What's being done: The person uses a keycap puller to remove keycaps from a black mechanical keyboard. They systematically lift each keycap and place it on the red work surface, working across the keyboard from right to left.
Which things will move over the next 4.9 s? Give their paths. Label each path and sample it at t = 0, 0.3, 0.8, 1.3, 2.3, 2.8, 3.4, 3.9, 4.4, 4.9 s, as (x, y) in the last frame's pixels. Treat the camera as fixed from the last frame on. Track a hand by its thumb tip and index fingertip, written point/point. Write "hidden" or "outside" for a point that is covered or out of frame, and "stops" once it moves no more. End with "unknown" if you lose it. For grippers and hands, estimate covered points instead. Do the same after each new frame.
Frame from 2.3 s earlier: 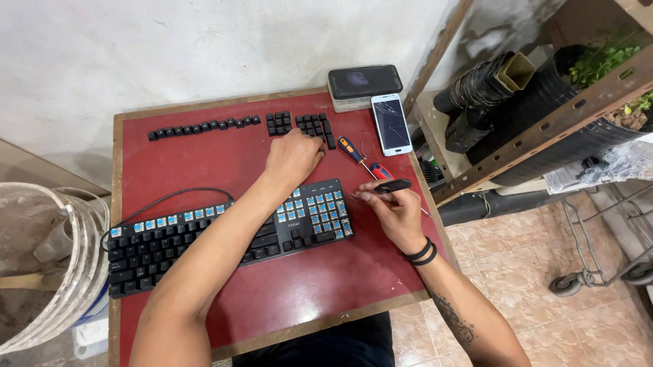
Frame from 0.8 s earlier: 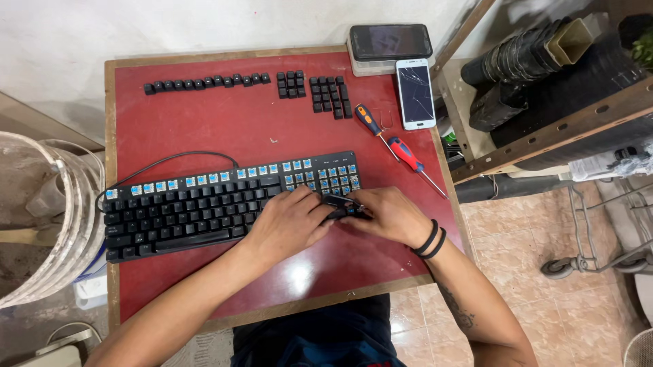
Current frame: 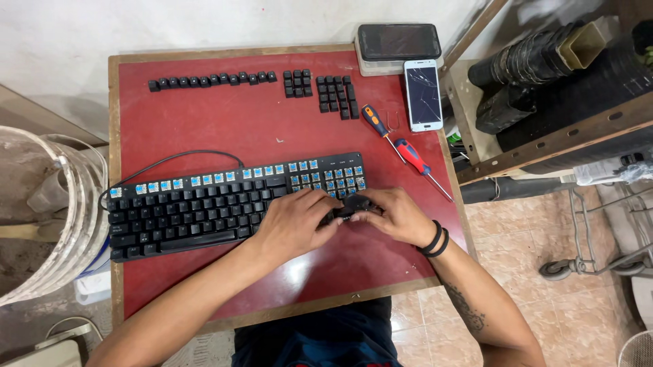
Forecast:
black-handled keycap puller: (354, 205) (364, 191) (394, 153) (390, 154) (402, 152) (414, 134) (391, 136) (225, 149) (126, 173) (130, 189)
black mechanical keyboard: (239, 207) (239, 207) (239, 207) (239, 207) (250, 200) (266, 197) (280, 200) stops
wide black keycap: (342, 213) (348, 205) (325, 128) (334, 113) stops
left hand: (340, 217)/(335, 206) (340, 211)/(339, 199) (319, 136)/(319, 127) (329, 119)/(328, 113) (63, 233)/(104, 174) (73, 240)/(117, 177) (83, 236)/(124, 179) (133, 203)/(136, 191) (142, 206)/(140, 192) (147, 214)/(136, 198)
right hand: (352, 214)/(350, 198) (352, 216)/(360, 207) (393, 170)/(380, 162) (399, 167)/(386, 166) (396, 169)/(390, 161) (405, 147)/(407, 146) (389, 149)/(388, 145) (232, 164)/(246, 175) (126, 186)/(127, 188) (129, 200)/(137, 200)

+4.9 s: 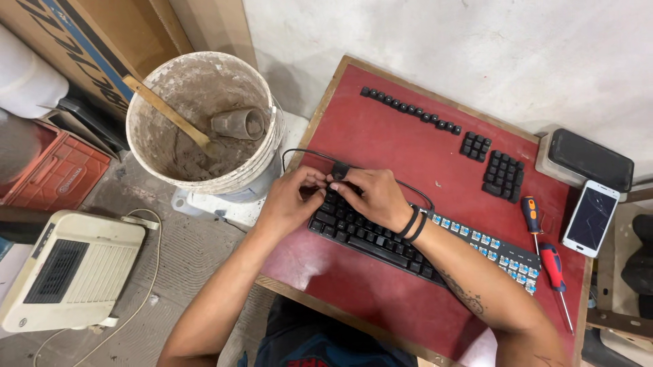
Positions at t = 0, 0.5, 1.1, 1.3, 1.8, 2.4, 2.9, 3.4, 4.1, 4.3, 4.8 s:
black-handled keycap puller: (339, 173) (338, 179) (352, 168) (354, 166) (357, 163) (381, 149) (418, 158) (417, 166) (414, 170) (413, 169) (411, 163)
small black keycap: hidden hidden (338, 186) (342, 180) (348, 177) (349, 172) (353, 109) (363, 104) (363, 98) stops
left hand: (325, 194)/(324, 178) (324, 195)/(324, 176) (334, 197)/(332, 177) (333, 187)/(335, 174) (346, 185)/(337, 172) (343, 176)/(343, 167) (349, 116)/(353, 107) (359, 105)/(362, 102) (360, 99)/(362, 97) (358, 99)/(361, 97) (349, 125)/(353, 116)
right hand: (335, 181)/(337, 183) (332, 179)/(338, 187) (340, 174)/(341, 175) (345, 171)/(344, 169) (351, 168)/(351, 167) (365, 158)/(361, 152) (402, 168)/(399, 160) (403, 175)/(401, 168) (399, 178)/(396, 171) (399, 179)/(397, 170) (397, 174)/(400, 162)

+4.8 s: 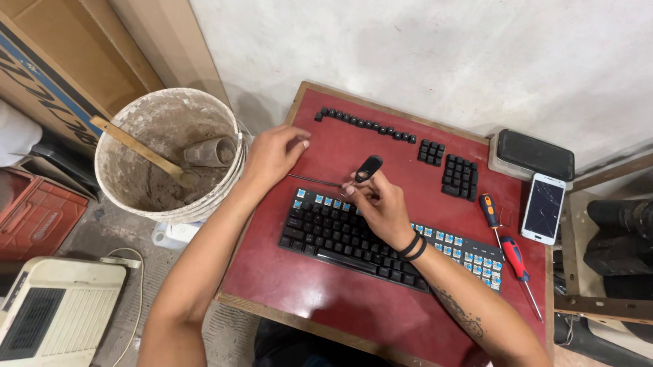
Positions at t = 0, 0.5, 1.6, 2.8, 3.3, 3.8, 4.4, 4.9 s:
black-handled keycap puller: (363, 174) (313, 184) (328, 185) (352, 177) (350, 175) (348, 178) (339, 180) (352, 170)
small black keycap: (307, 207) hidden (307, 200) (320, 186) (318, 185) (317, 187) (319, 189) (329, 178)
left hand: (305, 144)/(309, 136) (293, 205)/(301, 194) (307, 210)/(305, 193) (300, 203)/(298, 196) (302, 203)/(298, 203) (304, 206)/(301, 199) (313, 197)/(311, 188) (324, 185)/(323, 179)
right hand: (351, 186)/(353, 174) (310, 198)/(308, 190) (316, 194)/(312, 188) (337, 181)/(336, 176) (335, 182)/(335, 177) (333, 183)/(334, 177) (325, 185)/(325, 177) (340, 173)/(337, 168)

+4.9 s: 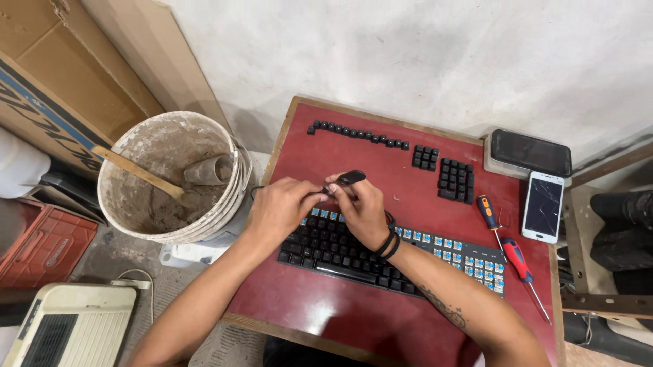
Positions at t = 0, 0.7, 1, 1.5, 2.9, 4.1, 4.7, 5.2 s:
black-handled keycap puller: (346, 180) (361, 169) (361, 169) (359, 163) (318, 212) (341, 199) (348, 195) (352, 189)
small black keycap: (324, 191) (323, 144) (322, 132) stops
small black keycap: hidden hidden hidden (315, 218) hidden (313, 216) (321, 208) (322, 206)
left hand: (320, 197)/(318, 192) (321, 145)/(320, 145) (320, 134)/(319, 133) (315, 150)/(315, 147) (301, 223)/(304, 215) (315, 216)/(314, 208) (317, 210)/(315, 206) (308, 212)/(310, 203)
right hand: (334, 185)/(331, 180) (348, 174)/(346, 168) (347, 175)/(345, 169) (348, 172)/(344, 164) (311, 215)/(311, 213) (330, 204)/(324, 199) (338, 198)/(332, 195) (339, 196)/(334, 194)

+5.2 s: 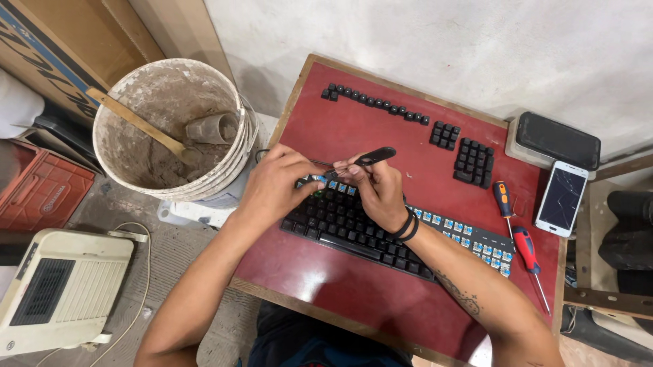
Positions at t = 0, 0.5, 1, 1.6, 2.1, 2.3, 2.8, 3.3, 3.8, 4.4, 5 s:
black-handled keycap puller: (366, 160) (367, 155) (365, 154) (354, 161) (362, 160) (365, 159) (370, 154) (385, 145) (383, 146) (387, 145) (363, 172)
small black keycap: (332, 175) (332, 170) (330, 169) (332, 169) (339, 163) (341, 162) (344, 159) (340, 128) (348, 110) (348, 99) (343, 97)
left hand: (316, 180)/(319, 171) (317, 192)/(316, 193) (317, 192)/(314, 184) (329, 179)/(325, 166) (339, 172)/(330, 161) (339, 170)/(332, 162) (343, 167)/(338, 157) (335, 129)/(332, 128) (341, 112)/(336, 115) (340, 105)/(335, 104) (325, 187)/(329, 187)
right hand: (352, 167)/(346, 163) (353, 162)/(348, 160) (351, 163)/(347, 160) (344, 163)/(342, 157) (350, 160)/(347, 156) (352, 159)/(350, 155) (356, 156)/(354, 154) (371, 149)/(370, 144) (369, 150)/(368, 145) (372, 149)/(370, 144) (355, 178)/(348, 169)

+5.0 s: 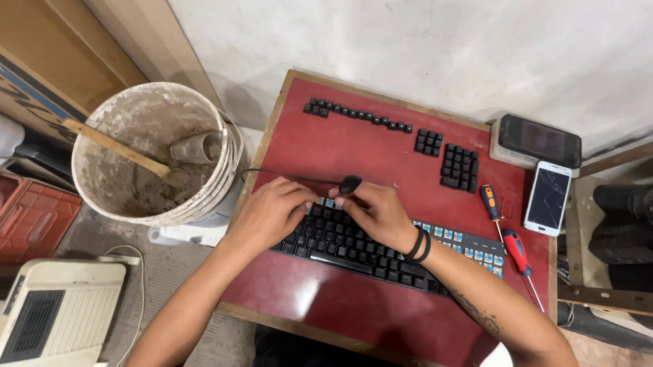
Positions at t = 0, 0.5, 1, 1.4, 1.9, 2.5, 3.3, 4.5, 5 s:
black-handled keycap puller: (347, 188) (323, 202) (341, 191) (351, 189) (354, 187) (361, 177) (361, 175) (367, 167) (380, 161)
small black keycap: hidden hidden (317, 207) (321, 204) (322, 204) (330, 194) (329, 193) (338, 188) (325, 141)
left hand: (310, 205)/(315, 203) (307, 211)/(309, 206) (309, 217)/(310, 205) (316, 211)/(319, 200) (317, 211)/(318, 200) (313, 209)/(316, 203) (315, 206)/(312, 206) (329, 192)/(331, 187) (320, 145)/(322, 137)
right hand: (339, 194)/(332, 186) (316, 208)/(311, 204) (328, 199)/(322, 196) (331, 196)/(326, 191) (335, 194)/(328, 193) (343, 186)/(336, 185) (341, 184)/(336, 183) (347, 177)/(343, 170) (361, 169)/(357, 163)

